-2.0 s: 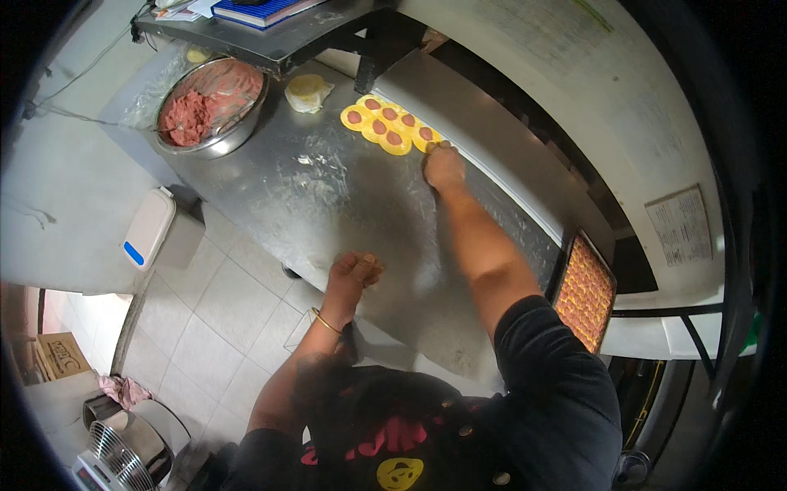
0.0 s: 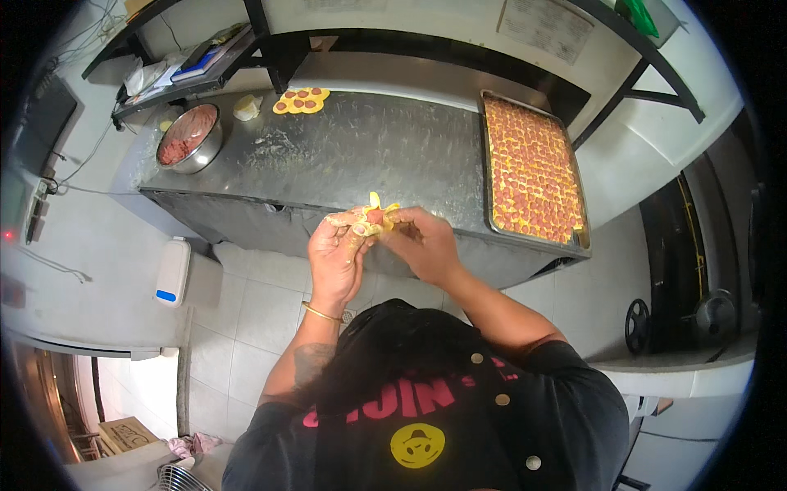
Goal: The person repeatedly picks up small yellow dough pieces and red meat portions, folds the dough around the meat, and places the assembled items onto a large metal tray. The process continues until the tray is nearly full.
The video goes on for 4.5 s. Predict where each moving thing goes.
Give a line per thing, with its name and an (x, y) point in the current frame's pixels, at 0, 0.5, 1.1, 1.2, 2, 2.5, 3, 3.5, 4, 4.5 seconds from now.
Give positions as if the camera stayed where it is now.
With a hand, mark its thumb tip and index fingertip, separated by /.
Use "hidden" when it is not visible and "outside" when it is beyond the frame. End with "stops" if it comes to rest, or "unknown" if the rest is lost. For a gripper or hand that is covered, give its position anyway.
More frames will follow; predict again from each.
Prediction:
yellow dough wrapper with meat: (375, 217) (412, 211) (447, 254) (468, 246) (569, 239) (576, 234) (563, 238) (566, 233) (555, 238) hidden
left hand: (359, 223)/(359, 217) (385, 212)/(404, 205) (431, 251)/(441, 247) (443, 242)/(459, 241) (566, 198)/(564, 214) (573, 253)/(566, 236) (573, 256)/(561, 229) (561, 244)/(555, 226) (528, 242)/(519, 223) (451, 226)/(434, 214)
right hand: (387, 228)/(391, 220) (369, 217)/(400, 180) (423, 248)/(443, 229) (442, 244)/(460, 228) (573, 255)/(577, 219) (578, 239)/(577, 233) (566, 241)/(561, 236) (570, 242)/(568, 220) (569, 246)/(569, 223) (593, 237)/(597, 228)

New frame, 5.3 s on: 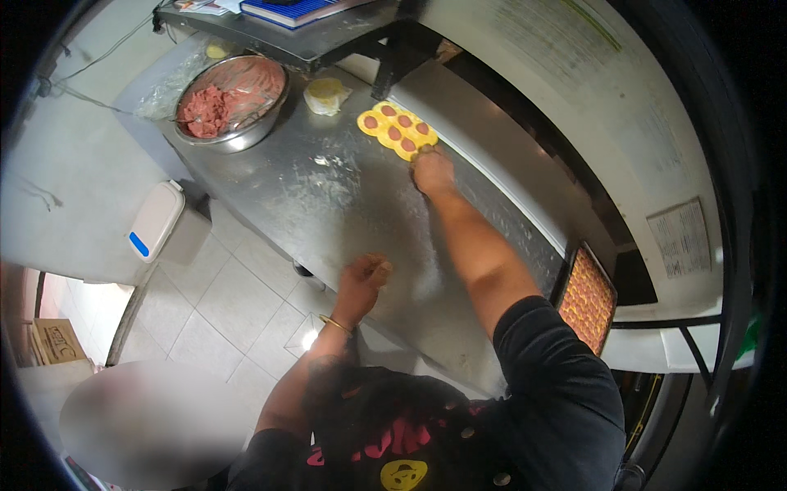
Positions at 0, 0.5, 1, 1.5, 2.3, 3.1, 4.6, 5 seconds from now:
yellow dough wrapper with meat: (408, 146) (396, 232) (496, 315) (533, 403) (518, 449) (517, 443) (572, 410) (575, 408)
left hand: (385, 264)/(385, 262) (399, 240)/(404, 232) (460, 289)/(468, 278) (490, 373)/(497, 363) (482, 398)/(490, 392) (486, 405)/(497, 400) (558, 378)/(556, 372) (548, 373)/(547, 365)
right hand: (416, 164)/(418, 158) (402, 248)/(405, 235) (474, 303)/(473, 285) (505, 378)/(504, 361) (491, 411)/(501, 408) (487, 403)/(509, 393) (552, 407)/(559, 400) (551, 417)/(560, 410)

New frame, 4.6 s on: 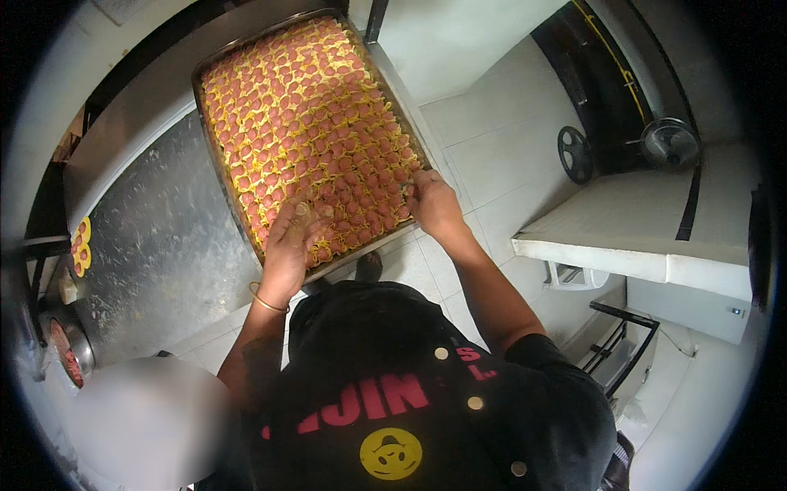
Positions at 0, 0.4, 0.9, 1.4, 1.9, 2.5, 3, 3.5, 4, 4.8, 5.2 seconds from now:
yellow dough wrapper with meat: (84, 228) (84, 228) (84, 228) (84, 228) (84, 228) (129, 287) (147, 303) (163, 325) (142, 360) (167, 353) (216, 354)
left hand: (297, 208)/(307, 191) (274, 223)/(281, 206) (275, 242)/(285, 229) (173, 292)/(183, 283) (133, 303)/(137, 296) (141, 287)/(139, 275) (136, 318)/(131, 300) (156, 344)/(152, 337) (140, 373)/(138, 368) (160, 355)/(162, 344) (212, 354)/(215, 346)
right hand: (413, 194)/(413, 175) (428, 204)/(432, 183) (412, 193)/(413, 179) (433, 147)/(440, 135) (128, 239)/(129, 232) (138, 282)/(136, 281) (165, 302)/(157, 292) (171, 321)/(161, 310) (156, 361)/(155, 357) (153, 355)/(149, 324) (198, 364)/(197, 333)

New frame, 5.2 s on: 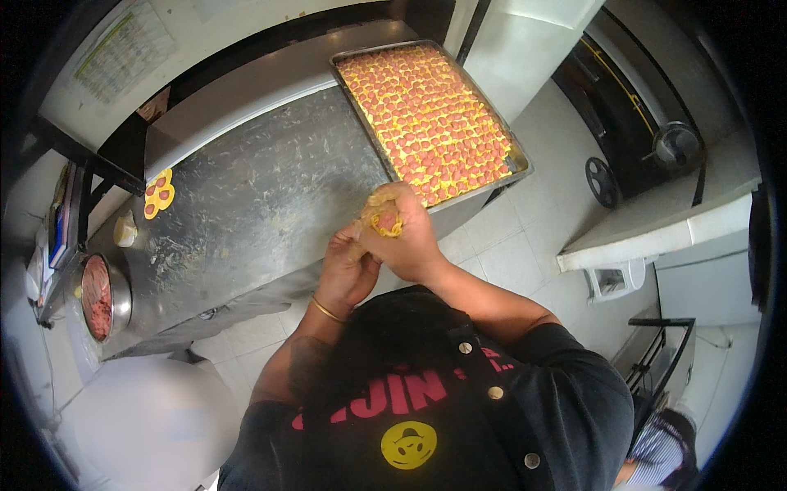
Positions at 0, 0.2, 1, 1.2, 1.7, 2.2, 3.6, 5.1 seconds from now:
yellow dough wrapper with meat: (386, 221) (445, 194) (520, 183) (516, 170) (505, 162) (503, 158) hidden hidden
yellow dough wrapper with meat: (165, 196) (165, 196) (165, 196) (165, 196) (165, 196) (165, 196) (165, 197) (332, 234)
left hand: (371, 232)/(376, 224) (423, 212)/(427, 202) (490, 153)/(502, 170) (500, 145)/(501, 156) (477, 156)/(466, 151) (458, 169)/(447, 161) (223, 265)/(224, 258) (310, 243)/(307, 231)
right hand: (357, 235)/(371, 199) (413, 210)/(420, 177) (524, 191)/(519, 174) (522, 178)/(519, 168) (507, 162)/(506, 153) (506, 159)/(508, 146) (189, 193)/(189, 190) (344, 226)/(331, 216)

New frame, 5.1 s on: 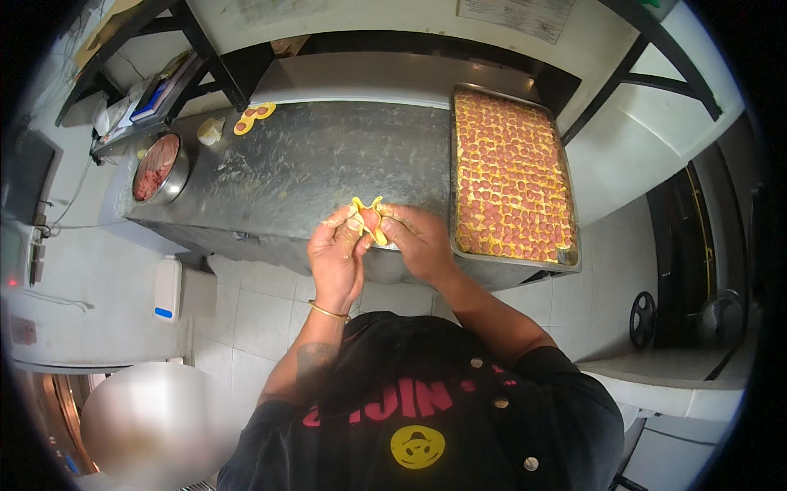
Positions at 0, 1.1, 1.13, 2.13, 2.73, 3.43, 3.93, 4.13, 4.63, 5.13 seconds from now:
yellow dough wrapper with meat: (370, 221) (339, 223) (343, 224) (539, 282) (573, 257) (576, 264) (554, 261) (553, 258) (551, 252) (539, 257)
left hand: (352, 221)/(355, 211) (352, 225)/(359, 216) (360, 227)/(367, 217) (487, 245)/(509, 257) (549, 267)/(557, 253) (549, 268)/(556, 260) (559, 284)/(555, 253) (560, 283)/(554, 248) (559, 277)/(554, 244) (535, 247)/(535, 230)
right hand: (386, 223)/(381, 211) (329, 217)/(363, 179) (330, 214)/(365, 177) (499, 281)/(511, 263) (565, 264)/(567, 255) (568, 272)/(573, 260) (542, 285)/(547, 262) (541, 286)/(549, 263) (543, 282)/(543, 259) (535, 284)/(547, 259)

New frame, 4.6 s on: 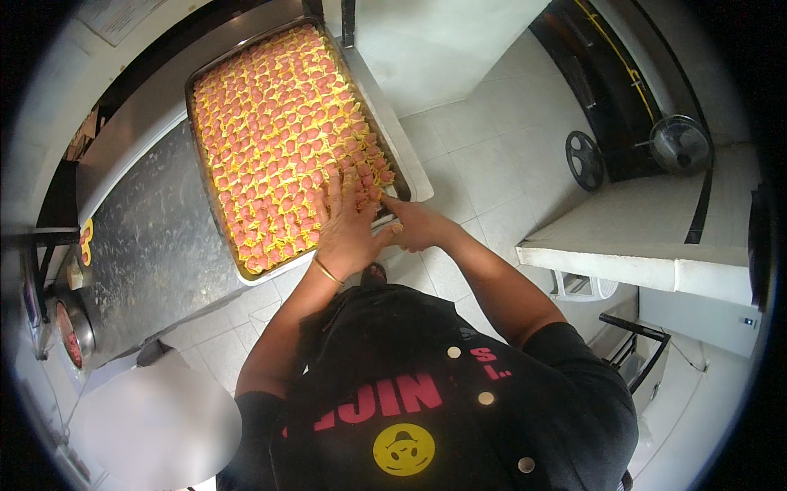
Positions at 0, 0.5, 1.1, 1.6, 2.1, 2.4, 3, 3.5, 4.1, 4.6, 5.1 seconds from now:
yellow dough wrapper with meat: (87, 231) (87, 231) (87, 231) (87, 231) (101, 263) (113, 308) (141, 338) (155, 391) (164, 453) (159, 450) (173, 439)
left hand: (397, 228)/(374, 186) (332, 222)/(322, 199) (177, 311)/(173, 307) (124, 293)/(128, 289) (133, 288)/(132, 282) (129, 300)/(129, 287) (146, 334)/(143, 322) (158, 377)/(151, 365) (169, 430)/(169, 426) (165, 421)/(163, 419) (182, 412)/(182, 403)
right hand: (376, 246)/(379, 203) (374, 247)/(384, 200) (358, 227)/(374, 187) (125, 250)/(124, 245) (116, 255)/(114, 250) (135, 306)/(127, 299) (158, 323)/(154, 311) (177, 370)/(170, 355) (171, 418)/(166, 410) (178, 426)/(175, 422) (174, 416)/(162, 387)

